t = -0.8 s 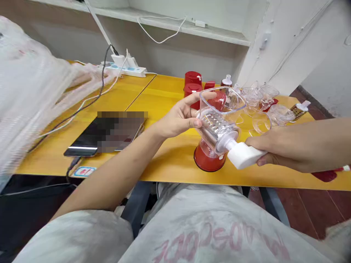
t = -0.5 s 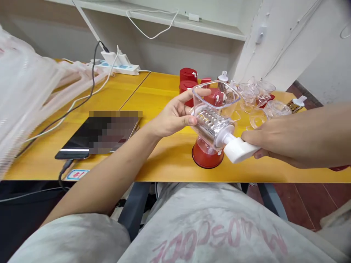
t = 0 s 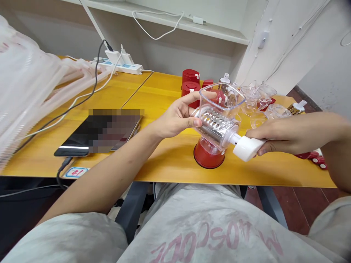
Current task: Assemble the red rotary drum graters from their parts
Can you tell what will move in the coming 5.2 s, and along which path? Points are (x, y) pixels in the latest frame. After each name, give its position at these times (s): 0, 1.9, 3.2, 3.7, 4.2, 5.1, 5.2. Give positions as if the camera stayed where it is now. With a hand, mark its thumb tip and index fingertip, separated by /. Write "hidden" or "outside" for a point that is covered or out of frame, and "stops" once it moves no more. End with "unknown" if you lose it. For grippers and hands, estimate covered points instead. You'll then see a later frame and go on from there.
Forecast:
clear plastic grater housing: (220, 110) (238, 110) (227, 114) (232, 115) (237, 114) (236, 120) (236, 119)
red suction base: (209, 154) (224, 148) (212, 164) (208, 161) (198, 155) (195, 157) (195, 157)
steel grating drum: (216, 126) (230, 125) (221, 131) (223, 132) stops
white crank with red grip: (250, 147) (278, 155) hidden (259, 156) (261, 154) (264, 151) (264, 149)
left hand: (204, 128)/(215, 101) (216, 141)/(196, 107) (208, 131)/(206, 95) (209, 136)/(209, 94) (216, 142)/(215, 85) (226, 145)/(224, 85) (226, 145)/(221, 86)
right hand: (255, 158)/(257, 159) (280, 141)/(266, 150) unknown

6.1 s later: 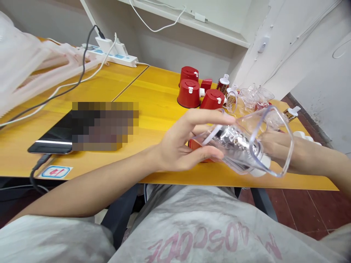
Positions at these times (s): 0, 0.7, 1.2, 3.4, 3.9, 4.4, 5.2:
clear plastic grater housing: (250, 139) (224, 111) (214, 111) (191, 97) (194, 97) (193, 97) (194, 105)
red suction base: (200, 148) (206, 156) (208, 155) (193, 142) stops
steel grating drum: (235, 143) (218, 125) (212, 125) (189, 111) (192, 110) (191, 111) (193, 115)
white crank with red grip: (262, 164) (242, 143) (240, 146) (224, 132) stops
red food pusher: (206, 85) (206, 85) (206, 85) hidden (207, 67) hidden (199, 78)
left hand: (220, 173)/(227, 119) (199, 133)/(203, 96) (198, 120)/(208, 98) (185, 130)/(193, 99) (187, 130)/(196, 95) outside (192, 125)/(192, 55)
right hand: (266, 150)/(255, 162) (243, 148)/(241, 149) (241, 152)/(238, 154) unknown

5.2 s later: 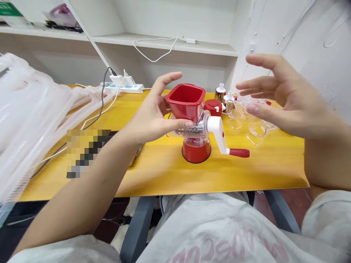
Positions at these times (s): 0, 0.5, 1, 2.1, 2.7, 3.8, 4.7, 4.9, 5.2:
clear plastic grater housing: (189, 120) (163, 92) (147, 76) (145, 81) stops
red suction base: (196, 150) (172, 121) (158, 104) stops
steel grating drum: (191, 128) (167, 98) (152, 79) (151, 84) stops
white crank with red grip: (221, 138) (184, 102) (164, 81) stops
red food pusher: (186, 101) (155, 76) (136, 61) (137, 66) stops
red suction base: (191, 103) (191, 103) (191, 103) (192, 108) (209, 142) (214, 146) stops
clear plastic grater housing: (237, 111) (237, 111) (237, 111) hidden (222, 107) (216, 114) (217, 119) (216, 118) (215, 116)
right hand: (242, 115)/(242, 59) (268, 112)/(263, 77) (253, 113)/(247, 88) unknown

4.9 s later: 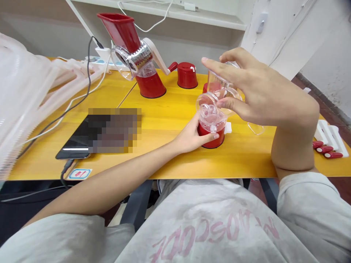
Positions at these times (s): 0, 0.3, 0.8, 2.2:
right hand: (216, 102)/(194, 64) (218, 101)/(195, 66) (220, 101)/(201, 88) (198, 97)/(182, 68)

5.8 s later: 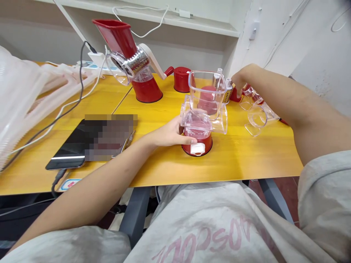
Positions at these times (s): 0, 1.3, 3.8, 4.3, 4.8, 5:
red suction base: (197, 143) (208, 142) stops
clear plastic grater housing: (205, 108) (210, 114) stops
red food pusher: (236, 94) (211, 19) (210, 89) stops
white crank with red grip: hidden hidden (348, 93) (296, 110) (265, 128) (245, 131)
steel grating drum: (227, 93) (227, 93) (227, 93) (237, 79) (143, 67) (167, 117)
left hand: (198, 146)/(205, 116) (186, 46)/outside unknown
right hand: (230, 90)/(242, 90) (209, 69)/outside outside (302, 110)/(299, 74) (267, 131)/(249, 100) (249, 124)/(241, 111)

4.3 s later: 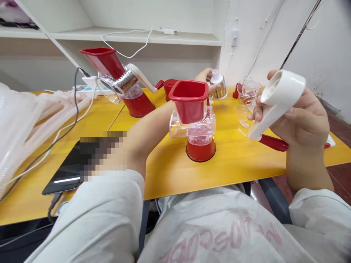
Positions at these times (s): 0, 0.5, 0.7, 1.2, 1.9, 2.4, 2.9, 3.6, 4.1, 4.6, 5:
red suction base: (201, 149) (201, 149) (201, 149) (201, 149) (201, 149) (201, 149) (203, 154) (194, 147) (193, 147) stops
clear plastic grater housing: (192, 124) (192, 124) (192, 124) (192, 124) (199, 123) (197, 125) (197, 127) (188, 118) (184, 119) stops
red food pusher: (189, 99) (189, 99) (189, 99) (189, 99) (189, 99) (189, 99) (190, 103) (177, 93) stops
white crank with red grip: (273, 110) (248, 130) (233, 134) (225, 137) (227, 138) (226, 140) (236, 131) (236, 131) (222, 139) (218, 134) (216, 135)
steel grating drum: (218, 86) (125, 88) (152, 131) (183, 123) (192, 124) (191, 128) (197, 130) (187, 121) (183, 122) (181, 124) (181, 125)
left hand: (222, 84)/(216, 75) (113, 80)/(118, 55) (156, 129)/(161, 111) (163, 94)/(180, 94) (178, 118)/(173, 92) (179, 128)/(180, 96) (179, 129)/(177, 104) (167, 112)/(165, 93) (163, 108)/(165, 97) stops
right hand: (277, 109)/(270, 76) (248, 133)/(230, 105) (232, 127)/(227, 115) (218, 134)/(214, 115) (218, 132)/(214, 121) (219, 133)/(214, 123) (240, 114)/(227, 117) (228, 121)/(225, 123) (220, 147)/(214, 144) (220, 144)/(219, 144) (219, 145)/(221, 143)

